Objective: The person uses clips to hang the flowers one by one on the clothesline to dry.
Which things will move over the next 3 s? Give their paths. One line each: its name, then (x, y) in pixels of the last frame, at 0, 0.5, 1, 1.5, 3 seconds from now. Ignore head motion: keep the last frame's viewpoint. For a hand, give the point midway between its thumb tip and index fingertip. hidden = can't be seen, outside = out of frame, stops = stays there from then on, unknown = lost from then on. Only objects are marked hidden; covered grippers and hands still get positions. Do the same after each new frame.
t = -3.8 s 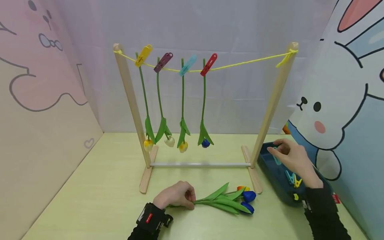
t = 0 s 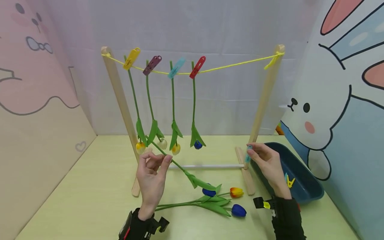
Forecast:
light blue clothespin: (248, 154) (251, 145) (253, 125) (249, 95) hidden
blue tulip: (182, 169) (185, 155) (195, 136) (211, 126) hidden
left hand: (164, 159) (174, 144) (195, 127) (210, 111) unknown
right hand: (247, 149) (249, 139) (252, 120) (249, 91) unknown

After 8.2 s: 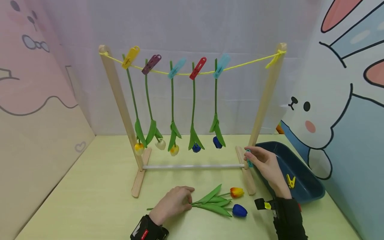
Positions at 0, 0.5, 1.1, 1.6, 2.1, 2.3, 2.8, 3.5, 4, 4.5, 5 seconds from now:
teal clothespin: (249, 159) (250, 159) (253, 157) (253, 156) (253, 156) (253, 156) (255, 155) (257, 154) (263, 144) (262, 130) (263, 110)
blue tulip: (203, 206) (203, 205) (201, 191) (201, 184) (201, 175) (199, 170) (192, 166) (185, 168) (189, 155) (203, 141) (218, 131)
left hand: (190, 208) (192, 204) (193, 193) (192, 187) (186, 177) (183, 173) (176, 166) (171, 164) (182, 156) (201, 148) (215, 138)
right hand: (245, 153) (246, 152) (252, 149) (251, 149) (252, 149) (252, 149) (254, 147) (257, 146) (263, 136) (265, 126) (267, 107)

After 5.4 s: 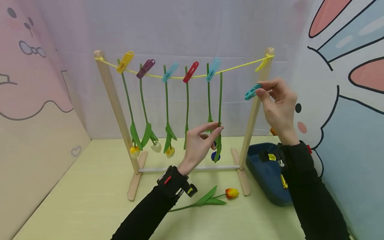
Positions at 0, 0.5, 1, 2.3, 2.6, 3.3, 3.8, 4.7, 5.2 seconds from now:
teal clothespin: (253, 92) (248, 69) (238, 60) (236, 63) stops
blue tulip: (220, 121) (228, 117) (227, 110) stops
yellow clothespin: (284, 182) (284, 182) (284, 182) (284, 182) (284, 182) (284, 182) (280, 179) (288, 189) (286, 185)
left hand: (219, 129) (226, 121) (228, 112) (226, 113) (221, 152) (192, 202) (189, 206) stops
right hand: (257, 87) (252, 61) (242, 49) (243, 58) (256, 102) (275, 168) (277, 176) unknown

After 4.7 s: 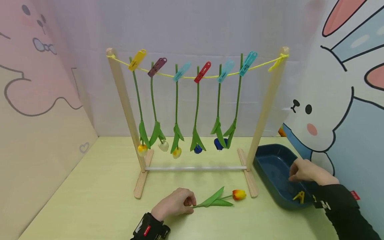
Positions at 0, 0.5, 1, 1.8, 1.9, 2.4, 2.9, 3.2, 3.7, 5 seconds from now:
yellow clothespin: (299, 197) (298, 192) (297, 187) (288, 166) (287, 165) (283, 164) (285, 165) (285, 163) (279, 157) (273, 156)

